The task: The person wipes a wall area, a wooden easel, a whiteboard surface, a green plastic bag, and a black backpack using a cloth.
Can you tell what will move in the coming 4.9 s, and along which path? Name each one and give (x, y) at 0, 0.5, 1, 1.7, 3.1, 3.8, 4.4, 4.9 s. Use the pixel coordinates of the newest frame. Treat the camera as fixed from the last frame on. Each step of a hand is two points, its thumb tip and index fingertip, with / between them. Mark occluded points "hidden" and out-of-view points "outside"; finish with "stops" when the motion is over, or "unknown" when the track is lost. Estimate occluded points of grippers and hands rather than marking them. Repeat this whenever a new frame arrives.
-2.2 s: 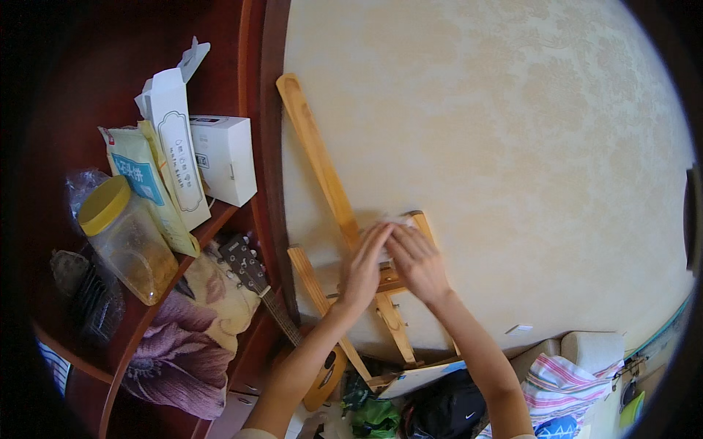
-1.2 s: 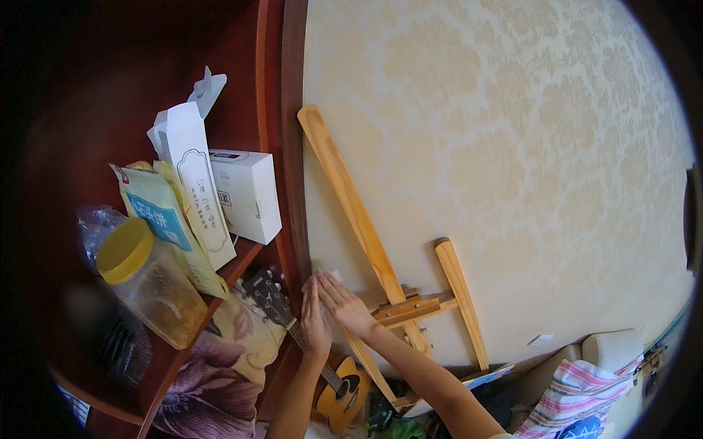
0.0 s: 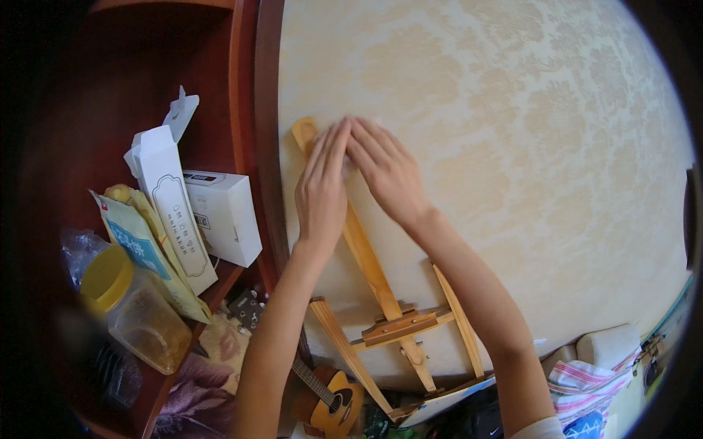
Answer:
white wiping cloth: (349, 148) (384, 182) (427, 209) (506, 178) (434, 318) (411, 327) (363, 338) (373, 316)
left hand: (340, 174)/(348, 134) (379, 226)/(385, 188) (408, 239)/(427, 203) (489, 202)/(517, 184) (406, 337)/(423, 316) (403, 341)/(409, 318) (360, 354)/(361, 334) (365, 341)/(369, 317)
right hand: (363, 172)/(353, 140) (396, 220)/(387, 197) (438, 239)/(427, 212) (510, 209)/(512, 188) (448, 340)/(445, 322) (418, 341)/(412, 326) (373, 354)/(366, 339) (383, 341)/(371, 330)

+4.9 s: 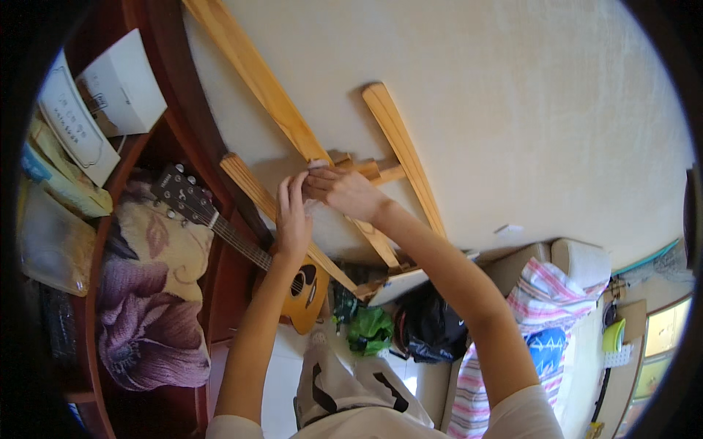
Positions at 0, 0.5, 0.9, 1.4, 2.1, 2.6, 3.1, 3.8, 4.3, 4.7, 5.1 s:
white wiping cloth: (315, 176) (340, 176) (439, 161) (388, 130) (552, 202) (559, 189) (557, 190) (587, 206) (590, 236) (590, 227) (581, 217)
wooden easel: (341, 176) (341, 176) (341, 176) (339, 186) (490, 228) (508, 211) (509, 213) (532, 215) (544, 245) (546, 233) (544, 222)
left hand: (310, 208)/(310, 177) (337, 215)/(338, 181) (272, 205)/(226, 200) (287, 197)/(246, 190) (455, 243)/(426, 213) (478, 213)/(469, 186) (476, 209)/(464, 183) (505, 197)/(506, 161) (523, 238)/(540, 210) (526, 214)/(531, 182) (525, 207)/(527, 179)
right hand: (329, 207)/(313, 194) (355, 212)/(340, 197) (452, 170)/(450, 144) (387, 143)/(411, 124) (547, 202)/(562, 202) (555, 196)/(565, 197) (553, 195)/(567, 196) (582, 206)/(592, 207) (587, 234)/(595, 237) (585, 230)/(593, 231) (577, 221)/(586, 221)

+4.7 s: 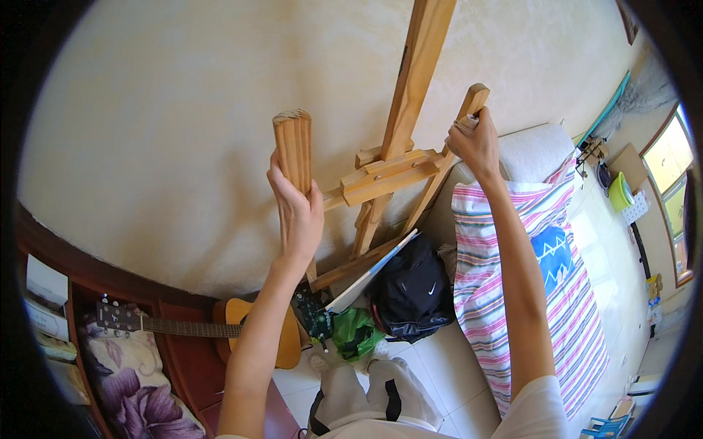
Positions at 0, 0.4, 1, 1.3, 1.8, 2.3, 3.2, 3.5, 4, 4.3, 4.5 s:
white wiping cloth: (466, 124) (461, 117) (444, 104) (443, 103) (452, 176) (353, 148) (330, 86) (323, 106) (324, 232) (333, 270) (330, 274)
wooden easel: (388, 176) (402, 158) (390, 147) (388, 147) (398, 149) stops
left hand: (317, 184)/(279, 155) (347, 164)/(319, 137) (332, 157)/(302, 135) (334, 157)/(302, 138) (324, 195)/(292, 171) (318, 170)/(316, 134) (320, 107)/(333, 73) (314, 134)/(330, 97) (324, 247)/(314, 218) (329, 293)/(309, 272) (326, 291)/(319, 275)
right hand: (459, 132)/(475, 125) (457, 125)/(471, 117) (443, 115)/(455, 105) (441, 115)/(454, 106) (450, 166)/(461, 162) (374, 165)/(368, 148) (344, 108)/(334, 90) (341, 128)/(327, 110) (343, 238)/(330, 226) (344, 281)/(334, 271) (341, 283)/(330, 274)

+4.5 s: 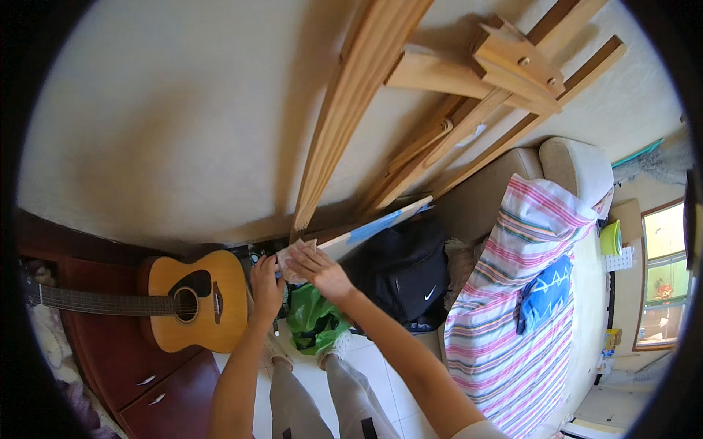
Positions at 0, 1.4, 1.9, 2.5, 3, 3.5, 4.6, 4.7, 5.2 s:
white wiping cloth: (297, 260) (433, 213) (424, 199) (417, 205) (331, 230) (310, 241) (329, 258) (326, 234) (311, 252)
white drawing board with blue clips: (357, 236) (361, 236) (356, 231) (348, 234) (336, 236) (326, 246) (333, 234) stops
dark green patterned bag: (266, 297) (266, 297) (266, 297) (266, 297) (266, 297) (259, 289) (267, 285) (268, 280) (277, 282)
left hand: (286, 281)/(279, 256) (314, 247)/(324, 231) (305, 244)/(313, 227) (301, 244)/(285, 224) (284, 249)/(279, 225) (257, 318)/(259, 321) (271, 330)/(274, 321) (273, 316)/(274, 306) (273, 289)/(272, 275)
right hand: (312, 277)/(296, 261) (440, 213)/(432, 207) (434, 203)/(434, 201) (425, 212)/(420, 202) (335, 241)/(337, 221) (313, 251)/(311, 235) (336, 269)/(333, 255) (334, 248)/(329, 233) (317, 257)/(308, 254)

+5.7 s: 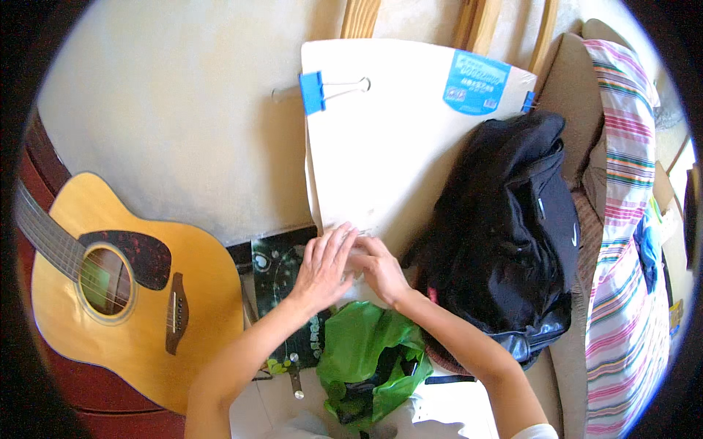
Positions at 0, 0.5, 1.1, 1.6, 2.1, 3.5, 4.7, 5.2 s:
white wiping cloth: (351, 247) (385, 137) (359, 272) (353, 187) (380, 224) (369, 251) (359, 247) (356, 129)
left hand: (353, 278)/(356, 230) (381, 150)/(407, 129) (355, 275)/(366, 255) (351, 207)/(375, 186) (371, 230)/(393, 207) (368, 271)/(380, 249) (355, 260)/(366, 248) (343, 166)/(367, 148)
right hand: (363, 270)/(345, 255) (395, 165)/(389, 145) (371, 272)/(359, 266) (371, 212)/(364, 193) (390, 235)/(381, 220) (375, 270)/(384, 252) (377, 257)/(372, 250) (385, 162)/(385, 144)

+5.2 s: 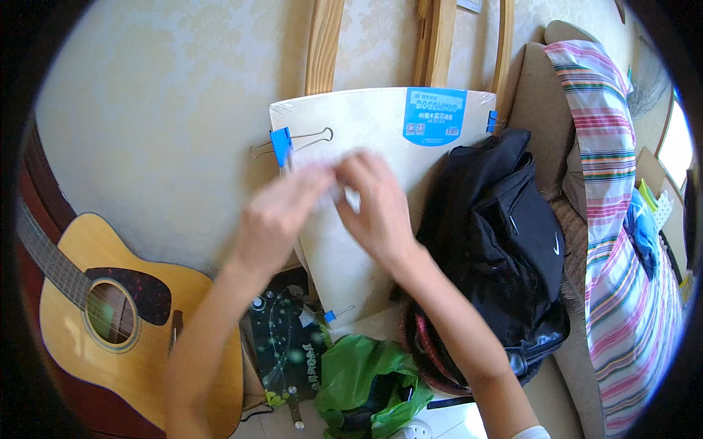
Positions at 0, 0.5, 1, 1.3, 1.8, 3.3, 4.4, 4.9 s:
white wiping cloth: (324, 176) (326, 192) (345, 308) (374, 232) (393, 194) hidden (320, 365) (320, 365)
green plastic bag: (371, 386) (371, 386) (371, 386) (371, 386) (371, 386) (367, 385) (386, 333) (390, 346)
left hand: (315, 210)/(334, 192) (313, 214)/(331, 199) (345, 321)/(356, 312) (365, 252)/(379, 245) (386, 215)/(400, 207) (354, 425)/(323, 408) (346, 355)/(340, 326) (356, 363)/(361, 345)
right hand: (353, 202)/(351, 186) (344, 208)/(339, 195) (364, 310)/(358, 304) (387, 250)/(389, 241) (399, 211)/(406, 195) (413, 392)/(424, 378) (405, 352)/(395, 336) (410, 379)/(403, 353)

